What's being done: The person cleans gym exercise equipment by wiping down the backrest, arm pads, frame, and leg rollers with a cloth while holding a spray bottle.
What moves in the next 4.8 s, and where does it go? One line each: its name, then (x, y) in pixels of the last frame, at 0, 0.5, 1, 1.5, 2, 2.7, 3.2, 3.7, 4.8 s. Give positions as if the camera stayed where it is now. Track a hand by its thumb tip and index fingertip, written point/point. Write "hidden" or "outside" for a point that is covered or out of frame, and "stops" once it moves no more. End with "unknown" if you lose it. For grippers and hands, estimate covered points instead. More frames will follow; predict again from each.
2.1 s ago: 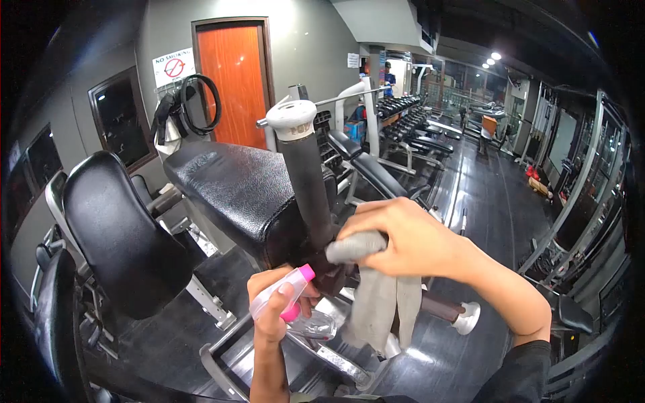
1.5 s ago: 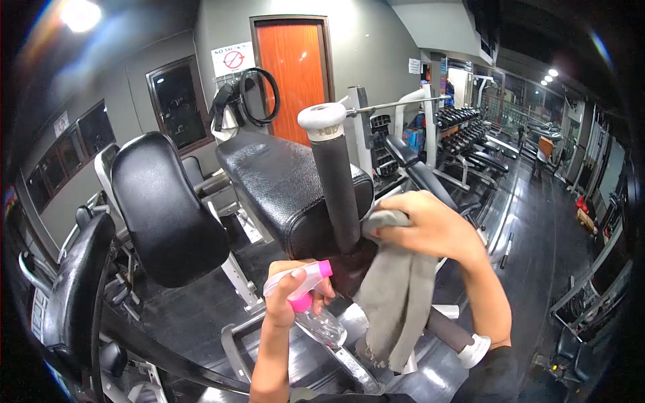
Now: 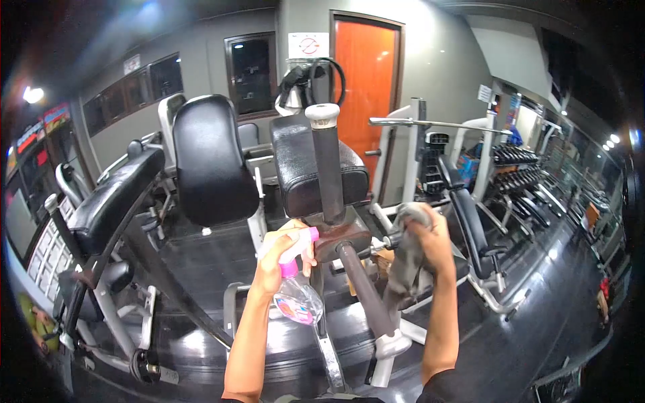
clear spray bottle with pink nozzle: (293, 284) (293, 286) (296, 287) (295, 287) (260, 296) (257, 317) (279, 328) (307, 359) (321, 388)
grey cleaning cloth: (408, 252) (363, 262) (360, 273) (361, 280) (322, 278) (366, 301) (350, 256) (408, 293) (386, 358)
left hand: (290, 233)/(311, 241) (278, 230)/(301, 242) (277, 232)/(302, 249) (280, 234)/(304, 244) (245, 254)/(275, 261) (258, 282)/(286, 297) (278, 292)/(304, 302) (295, 331)/(323, 319) (293, 368)/(316, 346)
right hand: (404, 224)/(402, 211) (350, 264)/(354, 247) (352, 275)/(355, 259) (346, 278)/(350, 264) (316, 260)/(342, 254) (373, 270)/(370, 259) (354, 262)/(342, 251) (365, 269)/(354, 249) (378, 309)/(375, 291)

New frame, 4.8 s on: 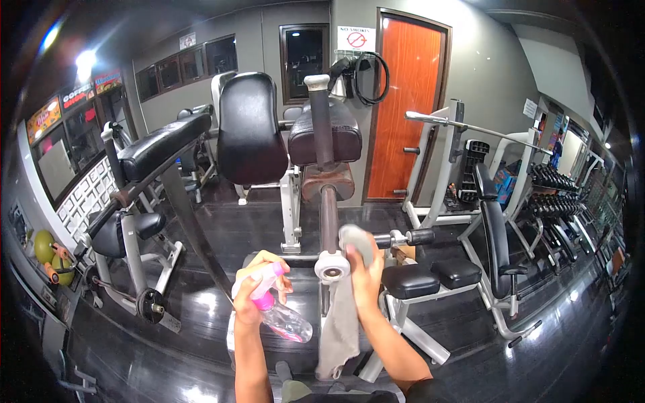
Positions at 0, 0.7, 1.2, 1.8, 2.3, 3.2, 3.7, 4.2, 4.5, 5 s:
clear spray bottle with pink nozzle: (274, 310) (275, 290) (274, 283) (257, 279) (256, 273) (264, 277) (254, 270) (246, 252) (278, 221) (293, 205)
grey cleaning cloth: (343, 302) (337, 287) (349, 298) (335, 301) (353, 285) (348, 268) (336, 269) (395, 237) (415, 213) (368, 169)
left hand: (253, 275)/(284, 272) (264, 254)/(297, 256) (274, 245)/(306, 255) (264, 248)/(292, 267) (263, 240)/(289, 258) (274, 247)/(296, 262) (259, 239)/(288, 254) (244, 212)/(270, 230) (275, 178)/(294, 189) (285, 153)/(298, 164)
right hand: (343, 248)/(346, 233) (343, 296)/(317, 272) (361, 282)/(363, 263) (345, 266)/(322, 234) (335, 217)/(334, 206) (335, 218)/(331, 212) (353, 263)/(353, 243) (392, 231)/(393, 205) (410, 198)/(409, 171) (368, 154)/(356, 131)

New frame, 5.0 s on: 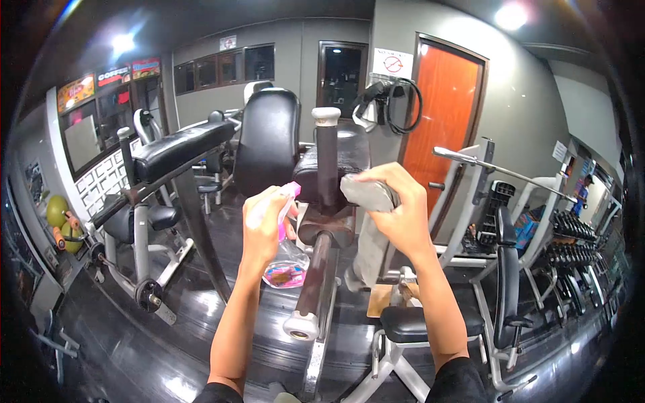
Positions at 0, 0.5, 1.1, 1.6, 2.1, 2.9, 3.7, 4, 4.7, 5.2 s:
clear spray bottle with pink nozzle: (284, 247) (275, 238) (254, 221) (244, 228) (266, 222) (255, 215) (263, 209) (260, 206) (261, 201) (260, 197)
grey cleaning cloth: (370, 222) (337, 203) (315, 219) (347, 227) (357, 196) (348, 186) (359, 174) (346, 185) (358, 145) (353, 150)
left hand: (282, 192)/(298, 204) (276, 189)/(290, 204) (252, 180)/(271, 197) (252, 193)/(265, 209) (271, 182)/(287, 199) (251, 173)/(268, 189) (260, 164)/(276, 181) (257, 164)/(274, 181) (258, 158)/(275, 174) (258, 157)/(275, 173)
right hand: (374, 204)/(362, 177) (349, 200)/(321, 182) (324, 210)/(328, 208) (365, 231)/(333, 214) (360, 195)/(363, 176) (347, 169)/(317, 150) (350, 118)/(347, 116) (344, 146)/(351, 140) (343, 114)/(320, 108) (331, 115)/(315, 107)

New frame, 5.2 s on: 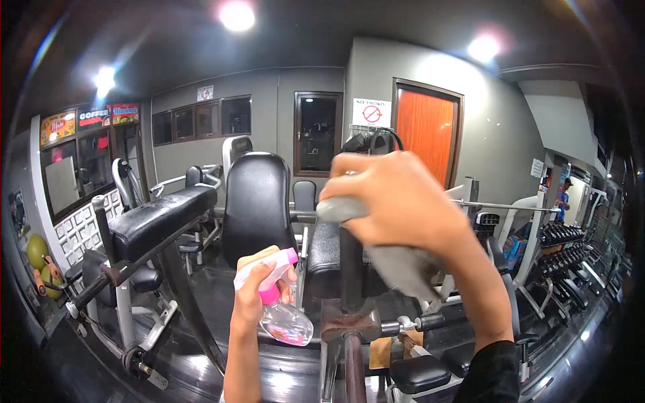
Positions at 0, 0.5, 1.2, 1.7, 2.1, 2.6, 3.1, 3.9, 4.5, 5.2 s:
clear spray bottle with pink nozzle: (277, 306) (265, 310) (268, 327) (281, 368) outside (411, 402) (399, 343) (395, 339) (393, 334) (400, 331)
grey cleaning cloth: (388, 254) (377, 282) (377, 286) (381, 330) (439, 359) (443, 367) (427, 354) (412, 322) (383, 274) (391, 286)
left hand: (270, 261)/(289, 274) (260, 267)/(281, 278) (270, 286)/(292, 301) (276, 331)/(299, 340) (303, 399)/(313, 387) (416, 373)/(411, 378) (405, 311)/(396, 320) (396, 300)/(388, 306) (390, 310)/(386, 312) (393, 304)/(387, 309)
right hand: (359, 214)/(338, 202) (380, 240)/(365, 233) (390, 271)/(370, 242) (394, 324)/(371, 306) (419, 346)/(416, 329) (437, 352)/(437, 340) (421, 342)/(423, 329) (408, 301)/(414, 289) (378, 248)/(381, 235) (379, 288)/(389, 267)

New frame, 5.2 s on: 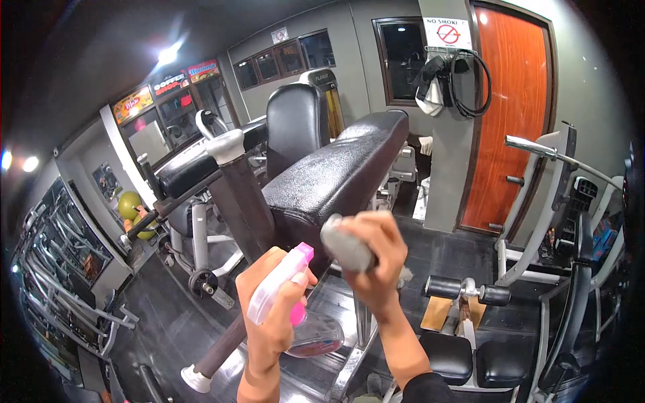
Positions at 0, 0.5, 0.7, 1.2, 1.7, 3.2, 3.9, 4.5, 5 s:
clear spray bottle with pink nozzle: (299, 316) (299, 336) (301, 345) (295, 351) (311, 327) (356, 283) (374, 261) (372, 275) (368, 282)
grey cleaning cloth: (349, 250) (322, 260) (345, 275) (350, 279) (364, 261) (353, 231) (392, 212) (379, 185) (356, 245)
left hand: (300, 277)/(308, 280) (294, 324)/(301, 311) (300, 332)/(306, 321) (298, 338)/(307, 332) (325, 311)/(318, 309) (352, 261)/(347, 258) (389, 238)/(370, 247) (378, 253)/(357, 260) (368, 268)/(361, 263)
right hand: (341, 247)/(339, 222) (315, 263)/(311, 236) (336, 267)/(346, 252) (349, 254)/(356, 236) (365, 234)/(372, 223) (348, 243)/(344, 217) (386, 203)/(387, 181) (379, 191)/(377, 160) (345, 249)/(349, 229)

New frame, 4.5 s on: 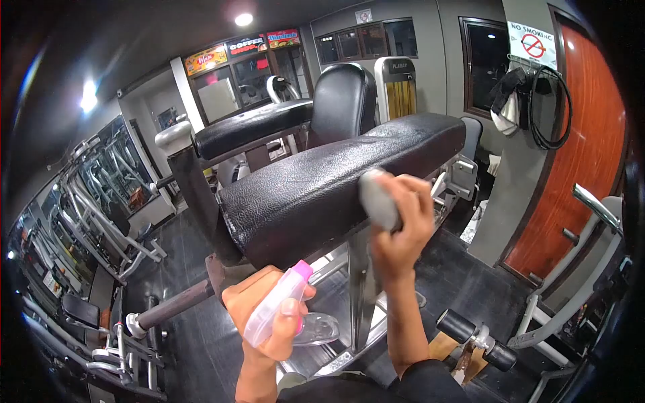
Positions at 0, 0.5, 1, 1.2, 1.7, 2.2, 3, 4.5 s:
clear spray bottle with pink nozzle: (296, 317) (299, 320) (337, 310) (353, 296) (390, 251) (407, 236) (390, 246) (428, 207)
grey cleaning cloth: (378, 207) (333, 267) (341, 262) (386, 233) (422, 210) (432, 202) (420, 187) (432, 174)
left hand: (297, 302)/(304, 290) (300, 306)/(309, 294) (356, 299)/(353, 292) (374, 290)/(371, 283) (407, 241)/(399, 241) (421, 227)/(414, 231) (407, 232)/(391, 234) (440, 194)/(431, 200)
right hand: (379, 213)/(381, 175) (324, 266)/(326, 247) (344, 266)/(343, 245) (388, 235)/(395, 208) (422, 208)/(427, 183) (429, 198)/(434, 175) (418, 190)/(423, 157) (429, 184)/(428, 153)

